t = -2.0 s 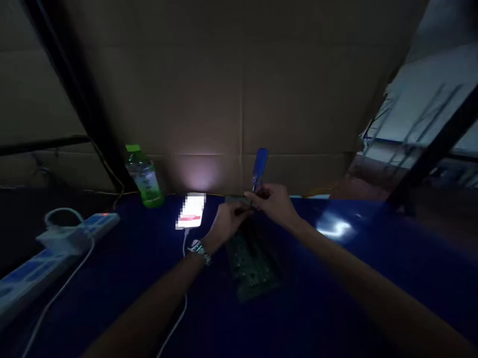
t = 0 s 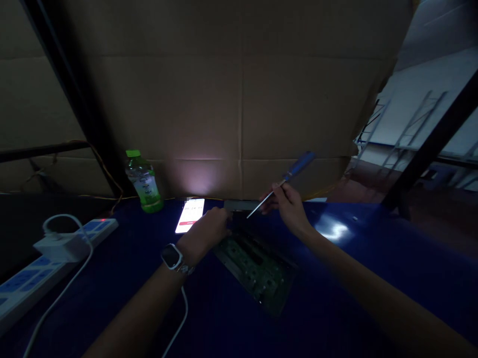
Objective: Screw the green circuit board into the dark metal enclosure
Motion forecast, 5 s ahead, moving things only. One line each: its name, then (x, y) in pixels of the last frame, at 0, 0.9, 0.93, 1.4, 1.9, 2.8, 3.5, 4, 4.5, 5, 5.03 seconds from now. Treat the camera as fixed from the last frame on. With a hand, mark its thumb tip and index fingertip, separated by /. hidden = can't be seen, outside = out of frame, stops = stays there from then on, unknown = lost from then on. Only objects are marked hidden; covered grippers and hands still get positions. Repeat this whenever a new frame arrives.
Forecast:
blue-handled screwdriver: (284, 182) (291, 198) (291, 198) (272, 196) (259, 195) (281, 196) (291, 199) stops
dark metal enclosure with green circuit board: (255, 266) (258, 266) (258, 267) (262, 272) (265, 272) (259, 258) stops
left hand: (228, 231)/(232, 225) (257, 253)/(259, 252) (258, 254)/(261, 254) (267, 253)/(266, 259) (269, 256)/(269, 261) (257, 226)/(257, 227) (245, 227)/(247, 227) stops
right hand: (273, 184)/(271, 191) (281, 194)/(282, 199) (281, 195)/(281, 200) (261, 194)/(258, 203) (248, 194)/(245, 205) (267, 194)/(263, 202) (282, 195)/(278, 204) stops

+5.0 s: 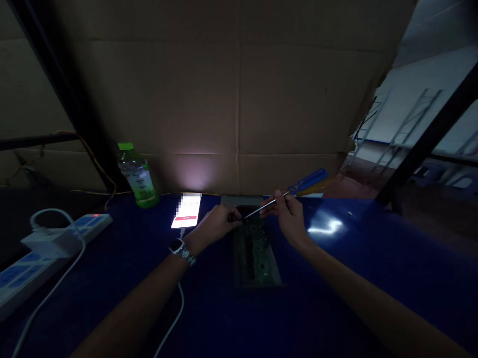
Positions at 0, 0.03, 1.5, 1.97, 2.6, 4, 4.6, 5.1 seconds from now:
blue-handled screwdriver: (287, 193) (287, 193) (258, 171) (255, 173) (248, 177) stops
left hand: (239, 223)/(242, 221) (240, 223)/(242, 221) (242, 226)/(245, 209) (248, 214)/(250, 210) (245, 211)/(248, 211) (249, 206)/(245, 209) (248, 207)/(249, 209) (251, 209)/(250, 208)
right hand: (276, 190)/(271, 200) (276, 190)/(271, 200) (246, 176)/(250, 191) (243, 182)/(248, 196) (239, 186)/(244, 198) (243, 189)/(251, 193) (242, 192)/(248, 195) (241, 193)/(247, 196)

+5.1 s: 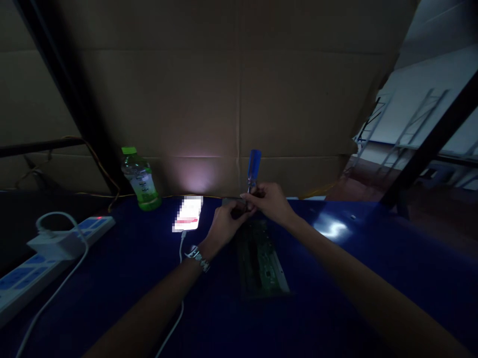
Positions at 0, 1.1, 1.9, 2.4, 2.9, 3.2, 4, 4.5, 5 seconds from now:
blue-handled screwdriver: (251, 181) (249, 181) (254, 181) (253, 183) (253, 184) (259, 179) (261, 188) (271, 195) (271, 197)
left hand: (252, 212)/(251, 211) (247, 212)/(252, 213) (248, 213)/(245, 221) (265, 245)/(256, 257) (268, 250)/(262, 260) (268, 251)/(263, 262) (267, 254)/(264, 262) (234, 214)/(238, 210) (229, 218)/(230, 221)
right hand: (242, 196)/(247, 199) (246, 199)/(245, 200) (249, 187)/(250, 185) (242, 185)/(254, 183) (241, 195)/(243, 203) (247, 181)/(243, 196) (254, 183)/(247, 199) (266, 190)/(258, 200) (264, 192)/(257, 202)

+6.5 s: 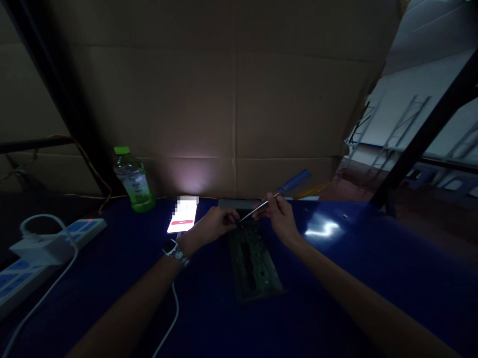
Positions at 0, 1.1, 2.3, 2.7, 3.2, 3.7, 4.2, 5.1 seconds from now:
blue-handled screwdriver: (278, 193) (285, 188) (266, 184) (265, 182) (254, 182) (253, 183) stops
dark metal enclosure with green circuit board: (253, 261) hidden (253, 270) stops
right hand: (267, 193)/(264, 201) (276, 185)/(272, 197) (257, 184)/(255, 200) (255, 186)/(254, 202) (245, 190)/(247, 205) (244, 191)/(247, 206) (244, 201)/(240, 200) (241, 199)/(248, 202)

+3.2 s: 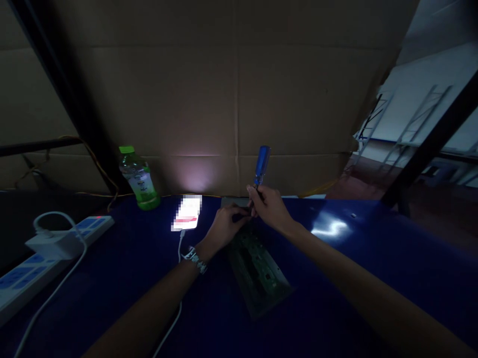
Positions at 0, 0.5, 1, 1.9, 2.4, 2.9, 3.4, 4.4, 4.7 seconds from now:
blue-handled screwdriver: (257, 180) (256, 181) (253, 180) (253, 181) (253, 181) (252, 182) (254, 182) (280, 218) (281, 245)
dark metal enclosure with green circuit board: (256, 268) (256, 269) (256, 268) (257, 270) (257, 268) (257, 267) (258, 267) (257, 267) (256, 259)
left hand: (249, 218)/(253, 217) (249, 218)/(253, 218) (248, 218)/(252, 218) (252, 215)/(251, 214) (254, 216)/(251, 212) (253, 215)/(255, 213) (251, 214)/(256, 217) (243, 253)/(227, 268) (240, 248)/(233, 252)
right hand: (247, 189)/(250, 204) (247, 189)/(250, 205) (247, 199)/(243, 198) (244, 197)/(251, 200) (244, 199)/(251, 202) (247, 198)/(247, 200) (246, 200)/(243, 200) (272, 212)/(282, 225) (276, 238)/(282, 248)

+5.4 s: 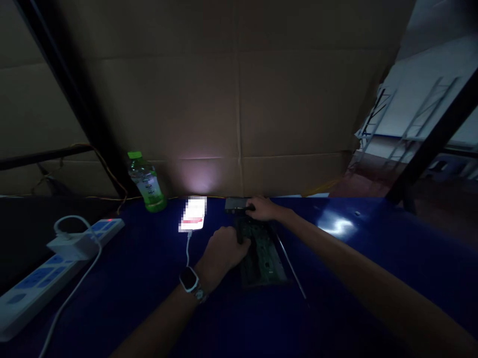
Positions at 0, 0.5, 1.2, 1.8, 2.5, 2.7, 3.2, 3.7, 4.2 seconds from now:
dark metal enclosure with green circuit board: (261, 253) (252, 230) (257, 234) (253, 230) (265, 200) (249, 197) (232, 211) (250, 219) (245, 219)
dark metal enclosure lid: (243, 204) (283, 174) (262, 229) (253, 224) (260, 194) (242, 191) (229, 206) (251, 214) (246, 210)
left hand: (246, 238)/(239, 248) (239, 216)/(236, 213) (233, 212)/(233, 204) (231, 207)/(232, 199) (237, 222)/(240, 223) (240, 225)/(243, 228) (259, 233)/(259, 233) (249, 214)/(252, 214) (254, 218)/(259, 218)
right hand: (248, 212)/(249, 210) (291, 179)/(291, 171) (272, 215)/(263, 218) (265, 230)/(258, 212) (271, 214)/(274, 190) (262, 217)/(258, 194) (254, 225)/(244, 209) (255, 234)/(243, 221) (277, 243)/(285, 246)

